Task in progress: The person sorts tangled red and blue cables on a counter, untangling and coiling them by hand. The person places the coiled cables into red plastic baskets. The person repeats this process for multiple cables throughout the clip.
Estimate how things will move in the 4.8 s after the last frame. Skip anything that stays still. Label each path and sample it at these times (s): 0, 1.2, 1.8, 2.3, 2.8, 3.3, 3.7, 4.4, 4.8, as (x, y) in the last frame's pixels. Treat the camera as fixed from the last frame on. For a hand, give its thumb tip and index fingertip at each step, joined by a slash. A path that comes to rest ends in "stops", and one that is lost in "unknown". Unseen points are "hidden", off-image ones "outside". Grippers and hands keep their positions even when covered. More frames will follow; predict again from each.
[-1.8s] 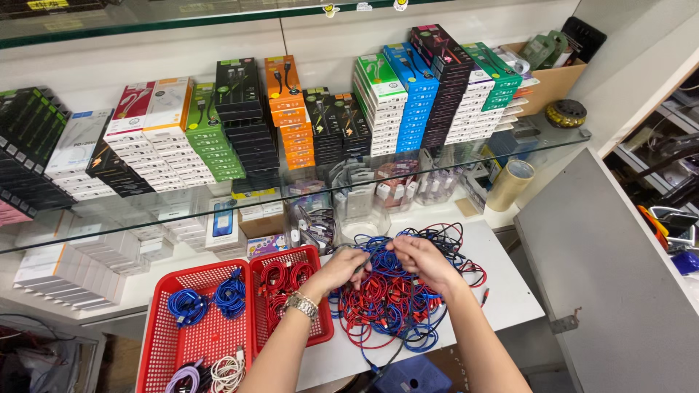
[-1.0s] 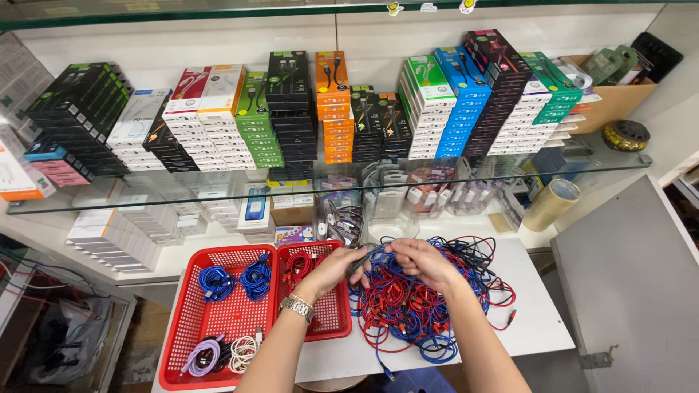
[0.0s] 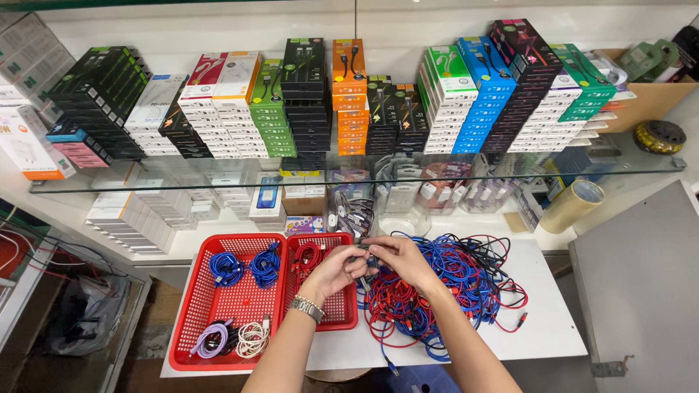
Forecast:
dark grey braided cable: (367, 258) (372, 255) (370, 261) (300, 283) (228, 315) (244, 329) (250, 337) stops
left hand: (364, 248)/(359, 259) (369, 250)/(370, 245) (366, 252)/(366, 243) (287, 282)/(290, 275) (213, 318)/(205, 321) (222, 337)/(224, 333) (224, 310)/(222, 314) (350, 256)/(350, 256) (398, 258)/(396, 259)
right hand: (374, 250)/(365, 244) (387, 254)/(379, 251) (376, 258)/(373, 243) (309, 275)/(303, 266) (236, 304)/(233, 298) (249, 315)/(244, 306) (242, 303)/(242, 295) (357, 255)/(357, 252) (411, 282)/(418, 271)

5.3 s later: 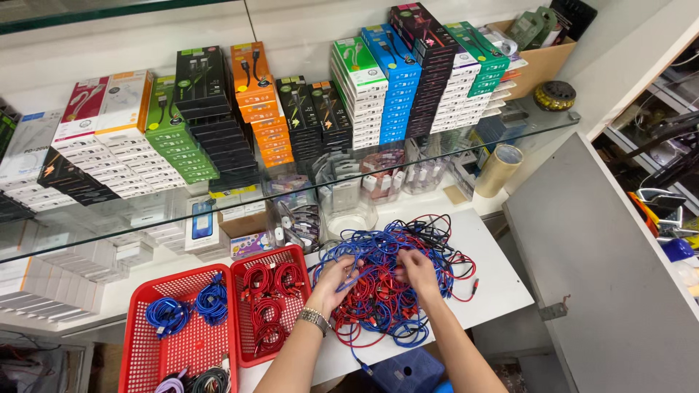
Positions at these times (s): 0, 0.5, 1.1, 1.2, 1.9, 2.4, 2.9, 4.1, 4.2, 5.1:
blue braided cable: (347, 262) (357, 244) (373, 249) (373, 252) (302, 260) (297, 255) (298, 239) (303, 241) (302, 242) (273, 281)
left hand: (353, 258)/(359, 259) (341, 261)/(342, 251) (353, 246)/(351, 266) (348, 245)/(348, 264) (301, 245)/(304, 247) (291, 245)/(298, 253) (292, 242)/(312, 252) (304, 240)/(322, 244) (305, 244)/(320, 245) (259, 248)/(279, 252)
right hand: (399, 248)/(395, 259) (388, 237)/(378, 234) (433, 242)/(430, 249) (432, 249)/(428, 257) (345, 290)/(339, 282) (379, 243)/(364, 256) (390, 251)/(389, 252) (394, 308)/(396, 302) (410, 297)/(413, 285) (367, 279)/(374, 290)

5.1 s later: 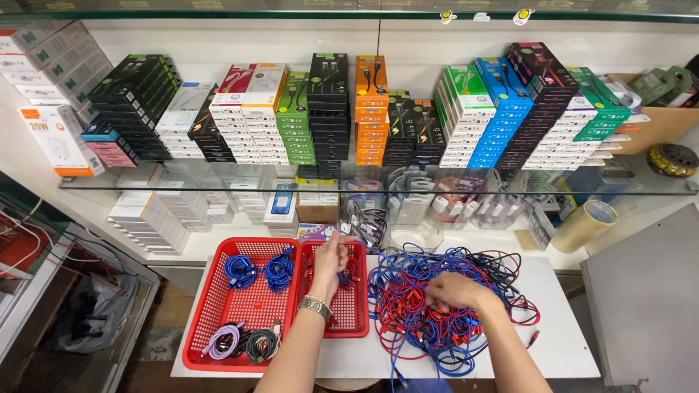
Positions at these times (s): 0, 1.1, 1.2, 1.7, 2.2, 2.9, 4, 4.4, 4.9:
blue braided cable: (344, 266) (359, 249) (378, 252) (397, 252) (380, 258) (385, 253) (382, 272) (375, 247) (401, 265)
left hand: (339, 233)/(354, 242) (355, 232)/(364, 243) (377, 240)/(385, 254) (391, 254)/(400, 268) (385, 247)/(391, 254) (383, 234)/(393, 239) (385, 258)/(386, 279) (382, 239)/(390, 248) (395, 242)/(402, 256)
right hand: (428, 292)/(432, 305) (458, 273)/(457, 260) (426, 263)/(431, 239) (442, 237)/(435, 241) (393, 283)/(389, 298) (383, 290)/(377, 302) (424, 246)/(417, 253) (382, 285)/(375, 297) (408, 272)/(401, 276)

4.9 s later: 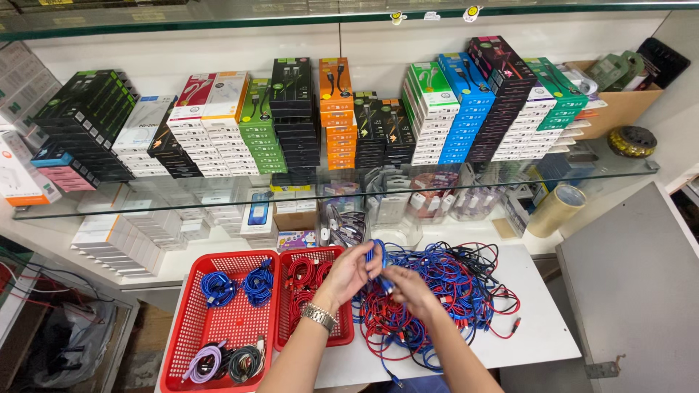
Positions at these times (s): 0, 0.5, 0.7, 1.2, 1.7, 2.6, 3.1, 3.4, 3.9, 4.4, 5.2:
blue braided cable: (378, 264) (371, 282) (380, 271) (381, 261) (389, 263) (382, 249) (378, 255) (375, 256) (389, 261) (388, 256) (376, 258)
left hand: (368, 243)/(376, 256) (374, 273)/(370, 298) (373, 253)/(371, 273) (377, 260)/(379, 263) (379, 262)/(384, 260) (378, 250)/(373, 246) (372, 251)/(368, 245) (367, 252)/(366, 251) (381, 257)/(381, 254) (381, 257)/(380, 255) (374, 264)/(368, 257)
right hand: (386, 271)/(380, 275) (389, 273)/(388, 277) (389, 260)/(379, 259) (392, 253)/(385, 248) (407, 255)/(397, 253) (389, 264)/(406, 258) (378, 279)/(390, 264) (407, 259)/(410, 254) (414, 258)/(402, 257) (397, 257)/(402, 246) (389, 260)/(387, 251)

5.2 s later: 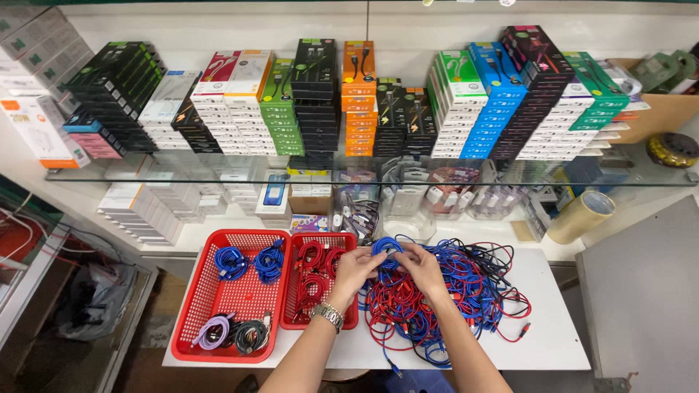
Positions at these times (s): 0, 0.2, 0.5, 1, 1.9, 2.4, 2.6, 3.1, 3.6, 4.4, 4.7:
blue braided cable: (386, 252) (370, 256) (334, 260) (246, 283) (235, 273) (230, 296) stops
red braided cable: hidden hidden hidden hidden hidden hidden hidden hidden (407, 286) (418, 255) (409, 256)
left hand: (383, 258)/(378, 251) (364, 263)/(359, 254) (323, 265)/(320, 258) (228, 289)/(222, 288) (211, 274)/(209, 270) (258, 250)/(260, 246) (297, 246)/(298, 241) (390, 255)/(392, 250) (401, 261)/(404, 259) (400, 246)/(406, 247) (397, 258)/(395, 244)
right hand: (398, 255)/(396, 246) (382, 256)/(380, 250) (344, 258)/(343, 253) (254, 287)/(255, 273) (232, 272)/(237, 263) (268, 246)/(267, 237) (304, 242)/(304, 235) (399, 254)/(397, 246) (418, 286)/(425, 287) (447, 255)/(440, 240) (429, 248)/(428, 239)

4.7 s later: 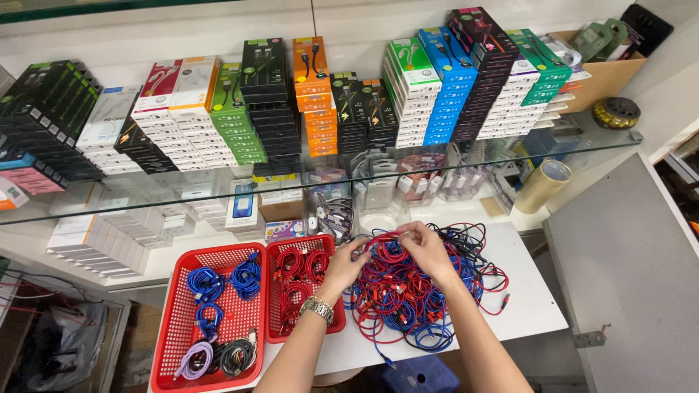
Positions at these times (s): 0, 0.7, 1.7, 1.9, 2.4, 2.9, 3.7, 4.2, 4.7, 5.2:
red braided cable: (381, 248) (347, 241) (362, 239) (375, 235) (379, 249) (372, 238) (380, 280) (366, 235) (378, 238) (375, 238)
left hand: (370, 252)/(366, 238) (336, 235)/(345, 235) (352, 257)/(350, 257) (364, 260)/(365, 257) (361, 247)/(359, 243) (332, 240)/(328, 245) (382, 265)/(382, 268) (309, 225)/(308, 226) (363, 233)/(366, 233) (354, 234)/(348, 223)
right hand: (399, 238)/(397, 229) (353, 265)/(346, 273) (375, 214)/(379, 211) (384, 219)/(386, 218) (372, 271)/(366, 277) (412, 245)/(408, 255) (372, 269)/(367, 270) (430, 254)/(425, 264) (384, 254)/(377, 256) (397, 250)/(390, 257)

